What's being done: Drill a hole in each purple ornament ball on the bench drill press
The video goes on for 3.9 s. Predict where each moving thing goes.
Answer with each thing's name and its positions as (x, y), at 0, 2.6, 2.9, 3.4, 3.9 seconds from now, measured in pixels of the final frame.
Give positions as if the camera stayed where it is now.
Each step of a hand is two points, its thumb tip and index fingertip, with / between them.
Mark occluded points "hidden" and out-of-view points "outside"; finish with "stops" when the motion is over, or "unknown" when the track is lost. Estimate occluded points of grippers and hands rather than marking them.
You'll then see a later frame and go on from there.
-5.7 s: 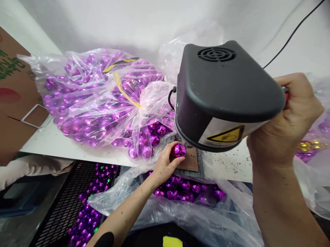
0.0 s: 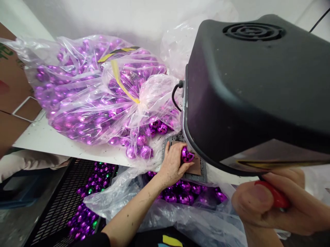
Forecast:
red-handled drill press lever: (272, 194) hidden outside outside hidden
purple faceted ornament ball: hidden (158, 153) (172, 154) (182, 152) (186, 155)
left hand: (193, 163)/(190, 147) (163, 158)/(154, 143) (176, 160)/(172, 142) (186, 157)/(182, 144) (189, 161)/(188, 147)
right hand: (245, 180)/(246, 174) outside/(278, 96) outside/(282, 103) unknown

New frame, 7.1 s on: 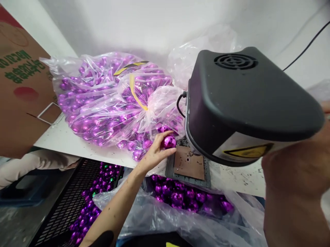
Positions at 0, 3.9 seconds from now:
left hand: (173, 146)/(173, 132) (170, 136)/(168, 126)

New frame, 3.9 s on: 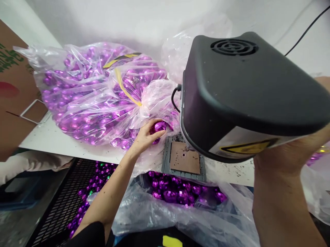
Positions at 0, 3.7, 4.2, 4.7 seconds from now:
purple faceted ornament ball: (160, 127) (182, 169) hidden hidden
purple faceted ornament ball: hidden hidden (156, 138) (169, 145)
left hand: (165, 132)/(163, 122) (183, 176)/(186, 161) (157, 141)/(160, 131) (170, 147)/(170, 137)

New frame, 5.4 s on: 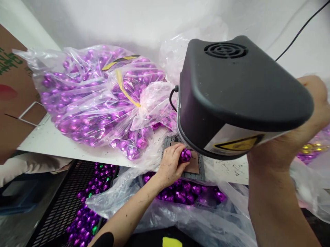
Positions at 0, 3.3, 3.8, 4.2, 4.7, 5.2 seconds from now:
purple faceted ornament ball: hidden (153, 146) (153, 146) (154, 146) (167, 149) (179, 152)
left hand: (188, 161)/(187, 149) (138, 152)/(138, 144) (152, 153)/(158, 152) (154, 149)/(154, 141) (165, 147)/(167, 141) (184, 156)/(181, 146)

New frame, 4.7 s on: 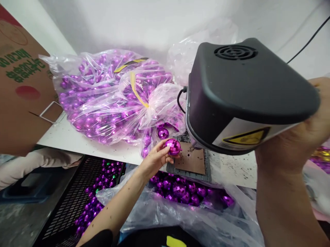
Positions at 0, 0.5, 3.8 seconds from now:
purple faceted ornament ball: (173, 148) (185, 151) hidden
left hand: (171, 146)/(173, 140) (190, 156)/(187, 146) unknown
right hand: (290, 83)/(265, 95) (301, 82)/(270, 100) (290, 84)/(269, 101)

